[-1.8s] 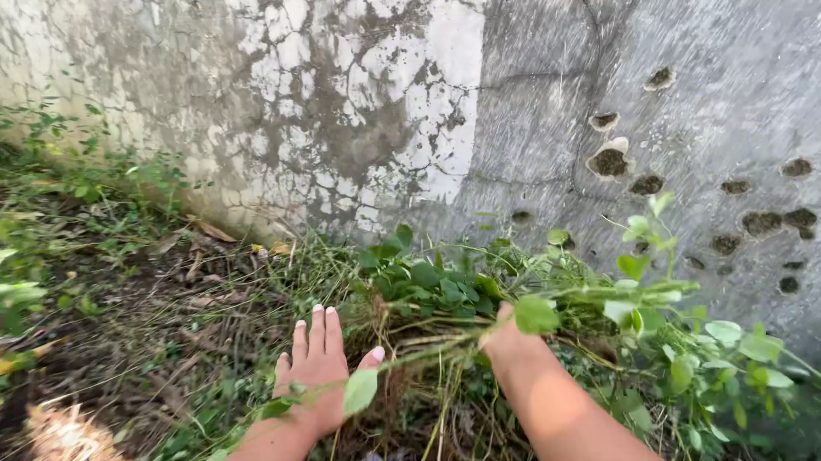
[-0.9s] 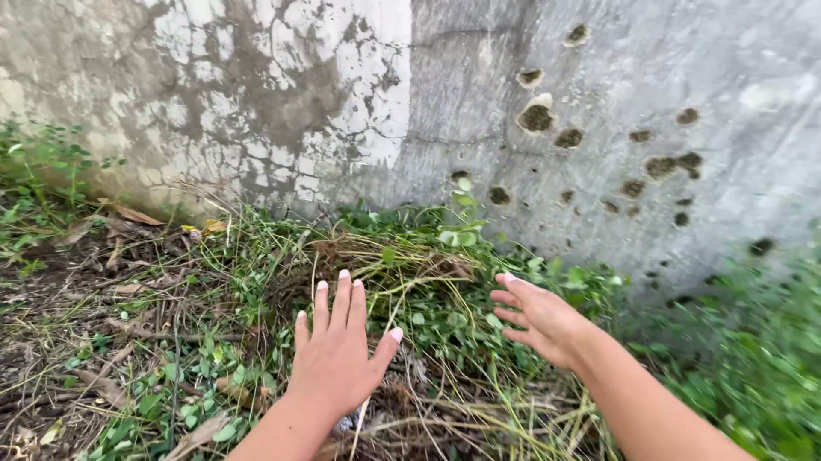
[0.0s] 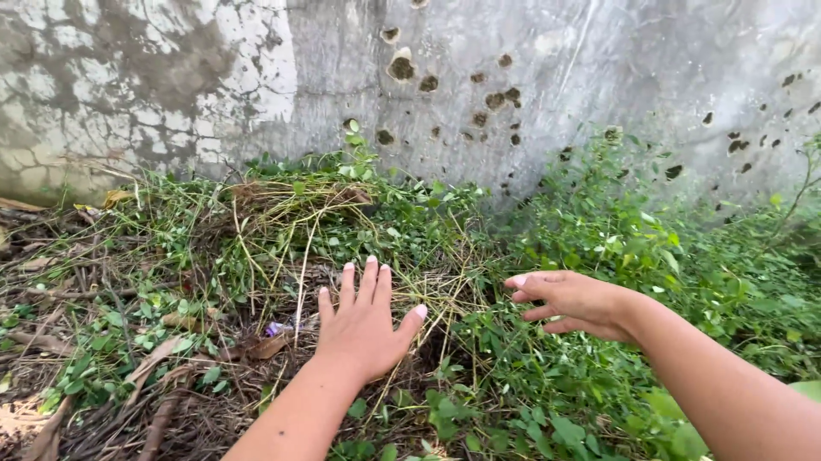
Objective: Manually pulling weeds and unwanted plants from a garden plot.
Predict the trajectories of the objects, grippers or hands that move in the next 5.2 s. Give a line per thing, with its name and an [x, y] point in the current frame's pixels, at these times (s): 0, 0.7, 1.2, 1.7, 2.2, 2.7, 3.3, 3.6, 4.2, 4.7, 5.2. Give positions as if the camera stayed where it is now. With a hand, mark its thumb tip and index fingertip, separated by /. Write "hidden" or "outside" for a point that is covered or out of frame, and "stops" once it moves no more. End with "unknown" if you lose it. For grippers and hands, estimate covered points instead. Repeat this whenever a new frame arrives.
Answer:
left hand: [419, 310]/[381, 264] [677, 452]/[622, 374] [769, 460]/[745, 375] outside/[776, 415] outside outside outside outside outside outside outside
right hand: [516, 279]/[508, 281] [765, 379]/[727, 371] outside outside outside outside outside outside outside outside outside

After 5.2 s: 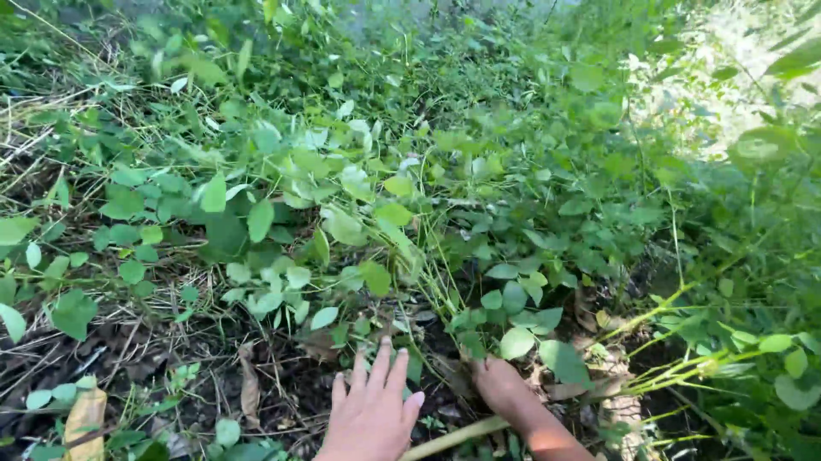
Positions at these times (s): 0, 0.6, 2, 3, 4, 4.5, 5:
bunch of long-stemmed leafy green weeds: [385, 237] [343, 191] [325, 182] [432, 167] [480, 166] [533, 213] [536, 218]
left hand: [419, 398]/[400, 349] [427, 333]/[406, 295] [353, 292]/[350, 279] [489, 262]/[450, 241] [485, 259]/[464, 264] [514, 310]/[500, 307] [516, 320]/[488, 314]
right hand: [481, 372]/[481, 373] [482, 310]/[483, 313] [442, 378]/[453, 368] [513, 352]/[526, 370] [633, 408]/[626, 410] [571, 344]/[579, 332] [570, 346]/[548, 358]

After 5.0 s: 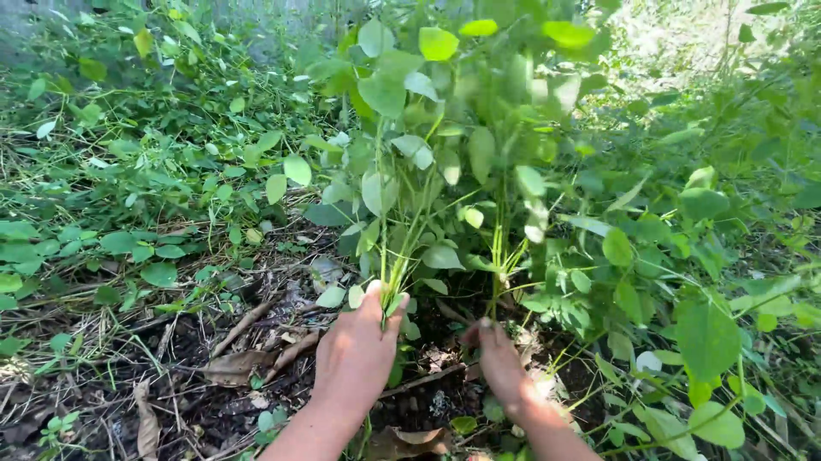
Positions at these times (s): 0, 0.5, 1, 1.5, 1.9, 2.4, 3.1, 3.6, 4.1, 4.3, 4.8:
bunch of long-stemmed leafy green weeds: [398, 205] [423, 214] [428, 182] [370, 117] [464, 201] [471, 231] [475, 235] [486, 222] [509, 240] [502, 238] [477, 209]
left hand: [403, 305]/[382, 304] [409, 321]/[386, 316] [447, 286]/[403, 272] [429, 229]/[401, 209] [410, 338]/[401, 285] [425, 349]/[418, 306] [422, 367]/[419, 325] [437, 354]/[428, 317] [433, 377]/[432, 328] [423, 373]/[426, 325] [426, 322]/[423, 269]
right hand: [485, 321]/[472, 336] [506, 387]/[497, 384] [517, 317]/[509, 314] [432, 333]/[436, 288] outside [508, 392]/[530, 388] [529, 431]/[514, 449] [537, 339]/[531, 325] [481, 351]/[467, 354] [524, 401]/[522, 411] [471, 447]/[518, 385]

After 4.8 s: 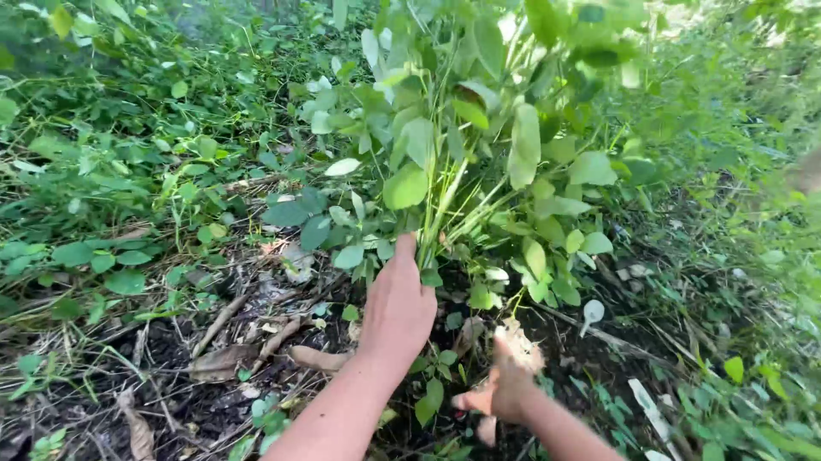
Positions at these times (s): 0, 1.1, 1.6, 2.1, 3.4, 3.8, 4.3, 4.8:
bunch of long-stemmed leafy green weeds: [455, 173] [497, 144] [474, 161] [438, 154] [463, 160] [459, 161] [457, 162] [472, 163]
left hand: [417, 285]/[409, 236] [470, 237]/[460, 221] [455, 239]/[444, 229] [423, 244]/[403, 222] [449, 241]/[432, 226] [449, 236]/[430, 227] [452, 229]/[439, 220] [461, 233]/[447, 221]
right hand: [460, 396]/[496, 335] [479, 302]/[498, 288] [463, 280]/[462, 275] [463, 297]/[462, 304] [530, 282]/[536, 278] [494, 243]/[496, 251] [475, 254]/[473, 253] [491, 266]/[491, 261]

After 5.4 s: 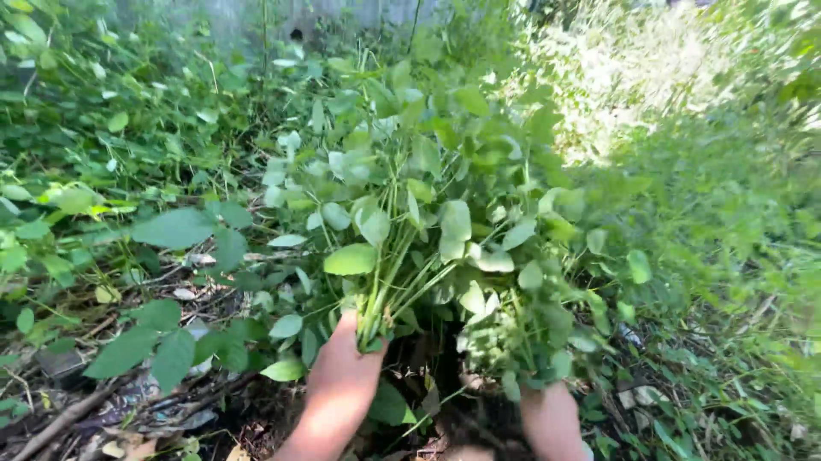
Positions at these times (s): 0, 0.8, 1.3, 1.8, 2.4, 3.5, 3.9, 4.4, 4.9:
bunch of long-stemmed leafy green weeds: [410, 230] [444, 225] [470, 246] [500, 254] [519, 253] [483, 202] [394, 158] [234, 103] outside
left hand: [384, 335]/[368, 319] [417, 343]/[397, 314] [484, 381]/[447, 325] [494, 378]/[470, 334] [525, 352]/[501, 315] [472, 299]/[442, 262] [349, 240]/[329, 194] [110, 195]/[101, 131] outside
right hand: [523, 386]/[528, 393] [478, 363]/[487, 379] [480, 315]/[468, 324] [530, 331]/[502, 341] [596, 435]/[586, 415] [538, 393]/[554, 370] [457, 269]/[489, 232] [290, 185]/[299, 104] [10, 100]/outside

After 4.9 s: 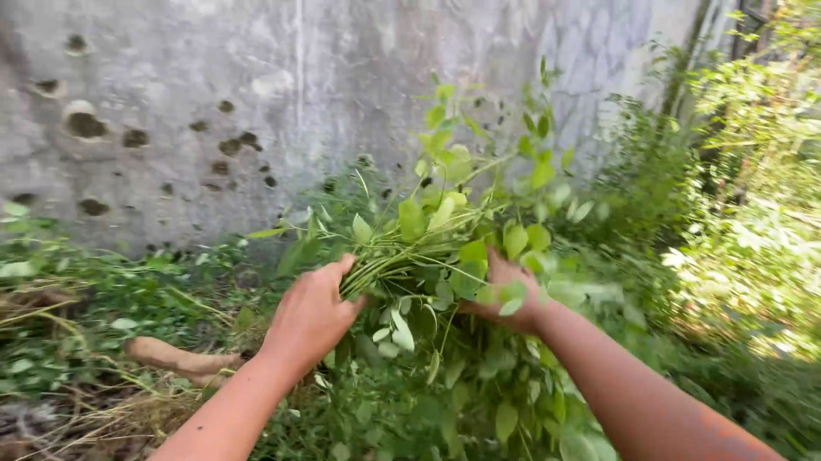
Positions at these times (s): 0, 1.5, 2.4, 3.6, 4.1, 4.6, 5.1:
bunch of long-stemmed leafy green weeds: [430, 275] [390, 292] [384, 318] [369, 340] [457, 388] outside outside
left hand: [363, 300]/[352, 261] [402, 307]/[396, 296] [364, 310]/[366, 306] [350, 319]/[354, 323] [421, 341]/[409, 346] [528, 429]/[497, 418] outside
right hand: [468, 314]/[476, 252] [426, 320]/[412, 313] [467, 454]/[473, 457] outside outside outside outside

